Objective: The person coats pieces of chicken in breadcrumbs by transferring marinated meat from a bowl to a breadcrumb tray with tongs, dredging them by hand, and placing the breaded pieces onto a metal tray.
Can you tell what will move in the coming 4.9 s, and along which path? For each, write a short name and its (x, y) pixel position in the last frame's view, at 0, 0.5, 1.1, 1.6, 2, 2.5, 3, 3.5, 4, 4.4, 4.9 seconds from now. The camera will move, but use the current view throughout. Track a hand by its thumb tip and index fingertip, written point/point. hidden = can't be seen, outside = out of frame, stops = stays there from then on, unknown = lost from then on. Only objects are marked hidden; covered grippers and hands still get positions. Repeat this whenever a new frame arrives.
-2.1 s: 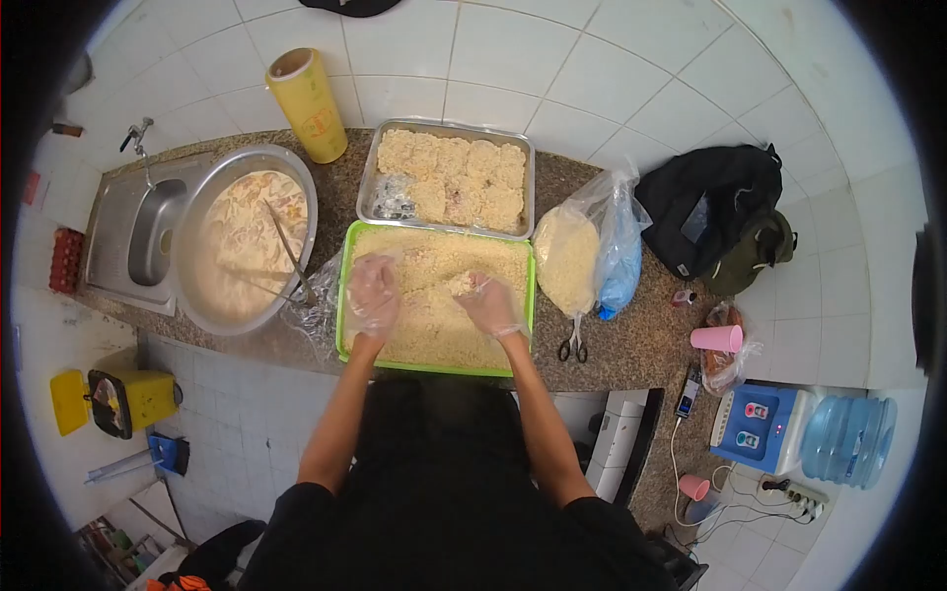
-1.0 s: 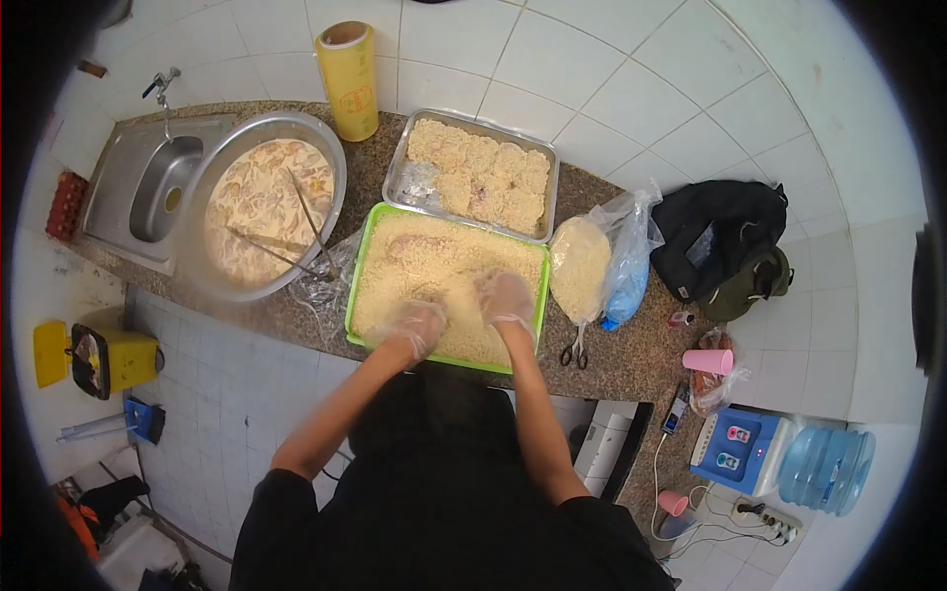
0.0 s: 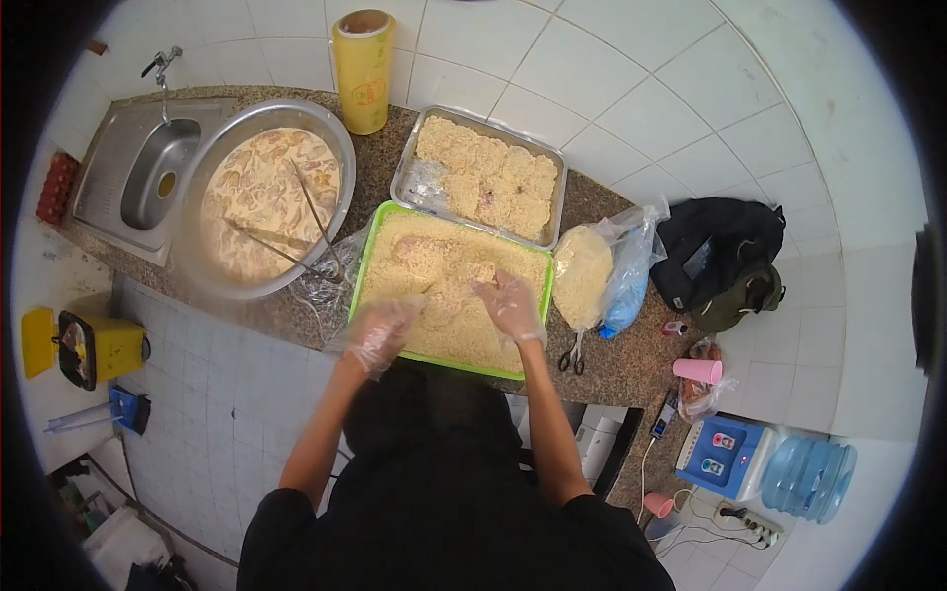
breaded chicken piece: (473, 276) (471, 207) (421, 183) (431, 180) (439, 185) stops
breaded chicken piece: (425, 250) (425, 250) (425, 250) (425, 250) (425, 250) (457, 261) (460, 287) (462, 283) (462, 277) (450, 291) (462, 279)
left hand: (408, 321)/(405, 316) (394, 302)/(395, 295) (416, 216)/(417, 204) (451, 166)/(443, 169) (457, 179)/(451, 177) (394, 313)/(393, 306) (447, 302)/(447, 285) (443, 308)/(437, 298) (442, 304)/(433, 297) (404, 273)/(397, 268) (462, 293)/(458, 287)
right hand: (476, 289)/(490, 286) (485, 219)/(493, 211) (448, 218)/(446, 208) (499, 303)/(502, 295) (471, 258)/(482, 250) (451, 268)/(467, 257) (461, 323)/(489, 292) (471, 273)/(476, 275) (453, 290)/(471, 294) (457, 305)/(465, 294) (477, 272)/(478, 271)

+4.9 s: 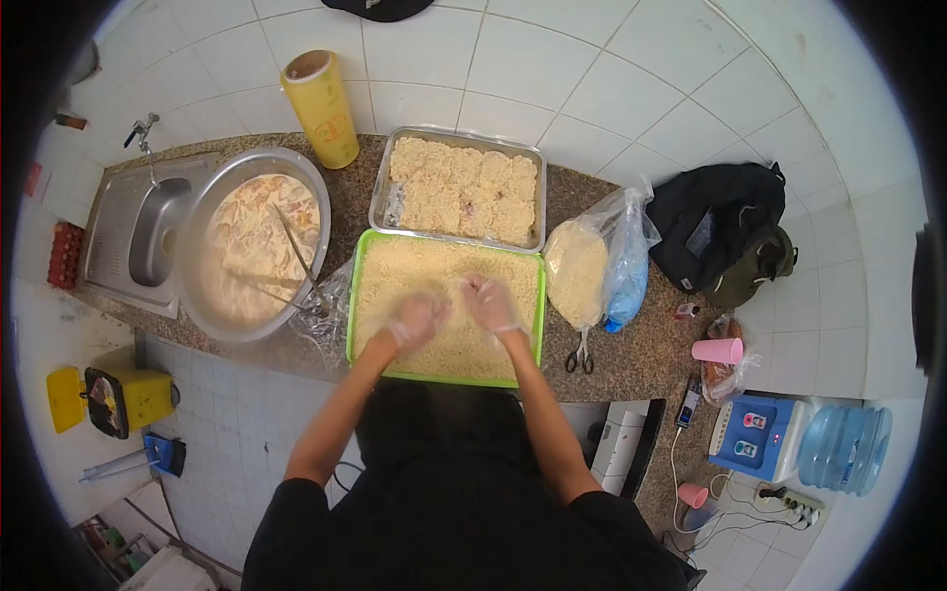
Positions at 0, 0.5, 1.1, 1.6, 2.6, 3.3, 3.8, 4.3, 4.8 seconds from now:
breaded chicken piece: (451, 294) (425, 300) (447, 303) (463, 295) (453, 296) (434, 289) (389, 186) (398, 200) (394, 209)
left hand: (448, 309)/(446, 304) (423, 290)/(433, 271) (427, 347)/(426, 342) (430, 334)/(425, 330) (409, 343)/(410, 337) (372, 334)/(370, 329) (379, 312)/(381, 300) (414, 199)/(409, 195) (379, 291)/(383, 286)
right hand: (460, 287)/(464, 285) (462, 298)/(484, 297) (438, 326)/(471, 289) (459, 305)/(461, 289) (448, 309)/(466, 299) (438, 298)/(440, 279) (399, 198)/(395, 182) (488, 277)/(487, 270) (440, 300)/(444, 292)

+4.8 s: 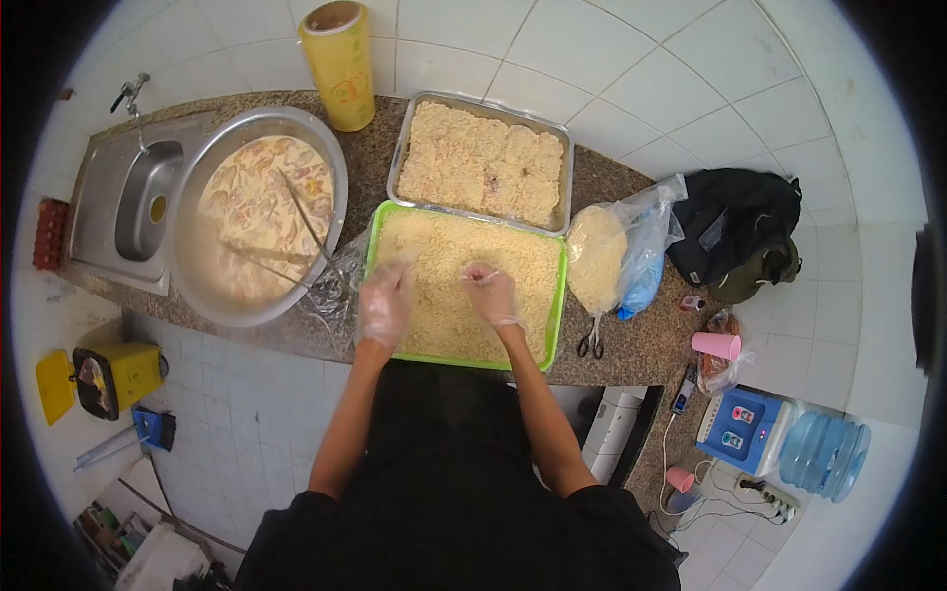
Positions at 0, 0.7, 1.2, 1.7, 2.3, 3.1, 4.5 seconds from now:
left hand: (403, 273)/(407, 267) (377, 318)/(375, 312) (346, 339)/(343, 333) (317, 401)/(313, 400) (374, 292)/(385, 285) (376, 297)/(396, 319) (384, 322)/(390, 343)
right hand: (462, 281)/(466, 272) (452, 330)/(460, 313) (416, 271)/(418, 252) (369, 290)/(374, 273) (420, 285)/(418, 280) (431, 232)/(428, 231) (427, 323)/(426, 308)

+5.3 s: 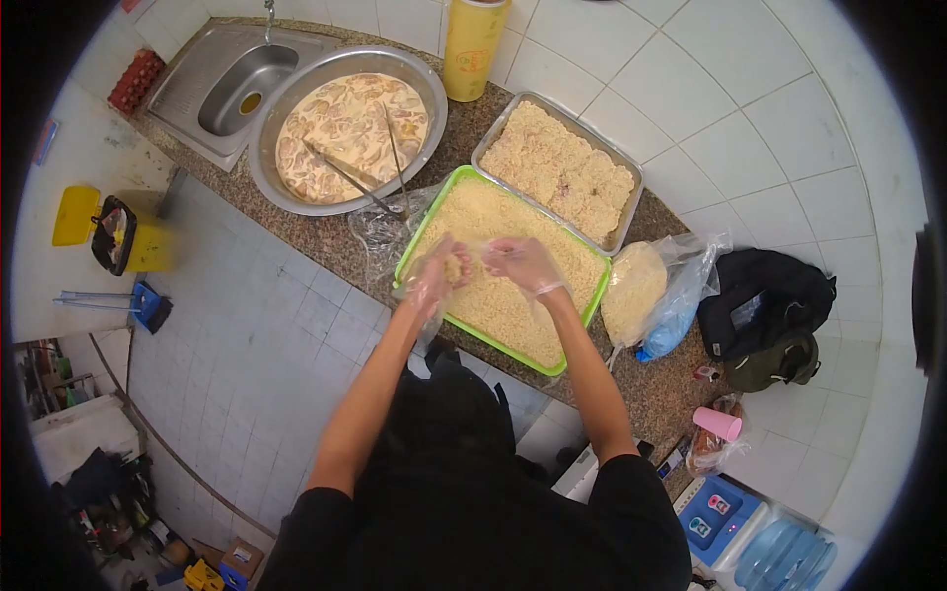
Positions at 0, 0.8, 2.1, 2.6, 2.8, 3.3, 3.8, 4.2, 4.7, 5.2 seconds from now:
handful of breadcrumb clumps: (451, 267) (450, 276) (451, 270) (451, 266) (454, 257) (459, 261) (476, 275) (455, 274) (410, 274) (392, 272)
left hand: (450, 236)/(464, 248) (445, 238)/(451, 266) (443, 232)/(452, 256) (439, 228)/(453, 249) (442, 228)/(460, 244) (456, 239)/(466, 243) (473, 246)/(475, 259) (449, 253)/(455, 263) (400, 254)/(410, 264) (384, 255)/(388, 262)
right hand: (486, 250)/(484, 254) (509, 273)/(508, 270) (498, 267)/(498, 255) (533, 270)/(532, 268) (509, 271)/(509, 261) (510, 265)/(505, 260) (550, 241)/(549, 233) (505, 221)/(508, 219) (470, 243)/(471, 237) (427, 242)/(431, 243)

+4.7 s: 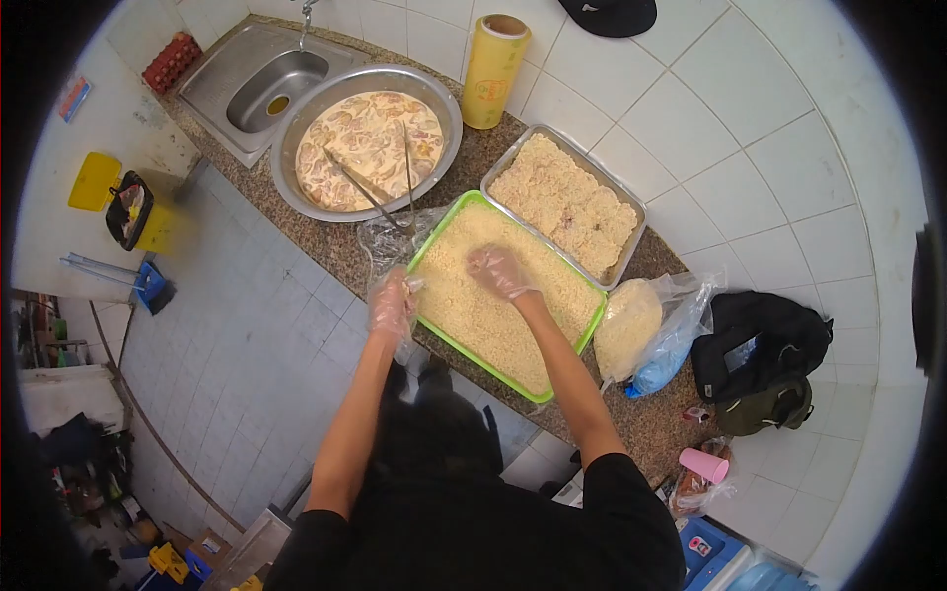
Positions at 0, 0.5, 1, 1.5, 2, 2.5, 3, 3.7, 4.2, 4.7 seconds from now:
handful of breadcrumb clumps: (410, 288) (393, 284) (385, 288) (402, 284) (359, 297) (209, 270) (109, 209) (105, 210) hidden hidden
left hand: (402, 267)/(411, 277) (387, 266)/(390, 274) (378, 268)/(383, 279) (395, 264)/(399, 271) (359, 277)/(358, 290) (193, 260)/(198, 262) (100, 222)/(107, 208) (161, 328)/(166, 325) (99, 210)/(103, 205) (245, 179)/(259, 185)
right hand: (471, 264)/(472, 260) (429, 260)/(434, 262) (442, 301)/(445, 300) (455, 293)/(455, 282) (546, 269)/(538, 274) (523, 299)/(524, 322) (247, 188)/(238, 195) (127, 189)/(124, 198) (195, 180)/(203, 190) (348, 164)/(378, 139)

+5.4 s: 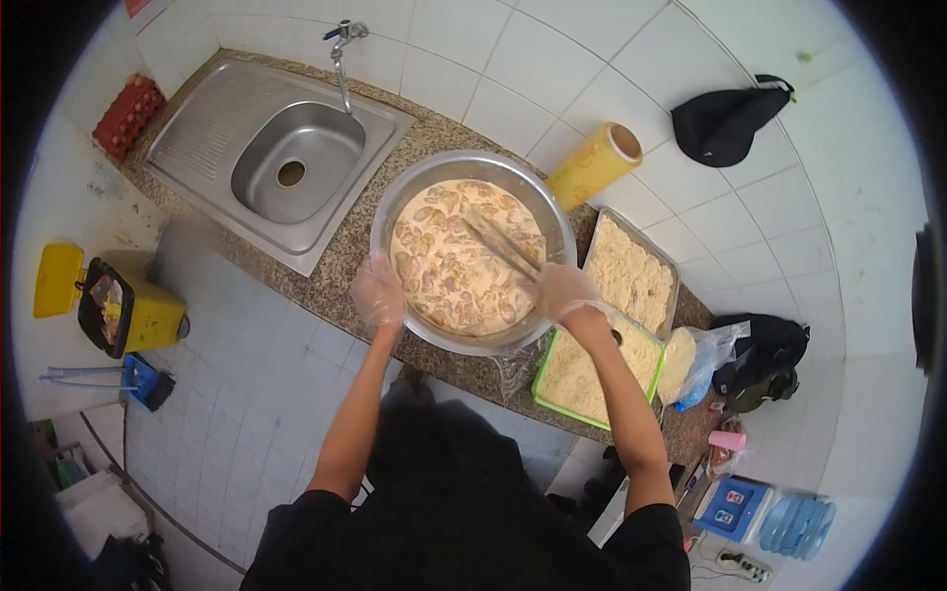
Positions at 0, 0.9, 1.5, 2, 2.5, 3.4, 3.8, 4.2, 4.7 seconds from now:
metal tongs: (516, 256) (519, 311) (546, 259) (504, 289) (544, 291) (636, 365) (472, 319) (502, 294) (534, 299)
marinated chicken piece: hidden (454, 277) (478, 243) (448, 253) (488, 245) (592, 341) (592, 341) hidden hidden
marinated chicken piece: hidden hidden hidden hidden hidden hidden (412, 270) (438, 262) (489, 254)
right hand: (516, 282)/(547, 286) (519, 321)/(549, 322) (556, 277)/(579, 286) (519, 311)/(537, 319) (560, 321)/(576, 336) (639, 398)/(654, 406) (476, 331)/(507, 336) (511, 315)/(529, 324) (531, 323)/(557, 334)

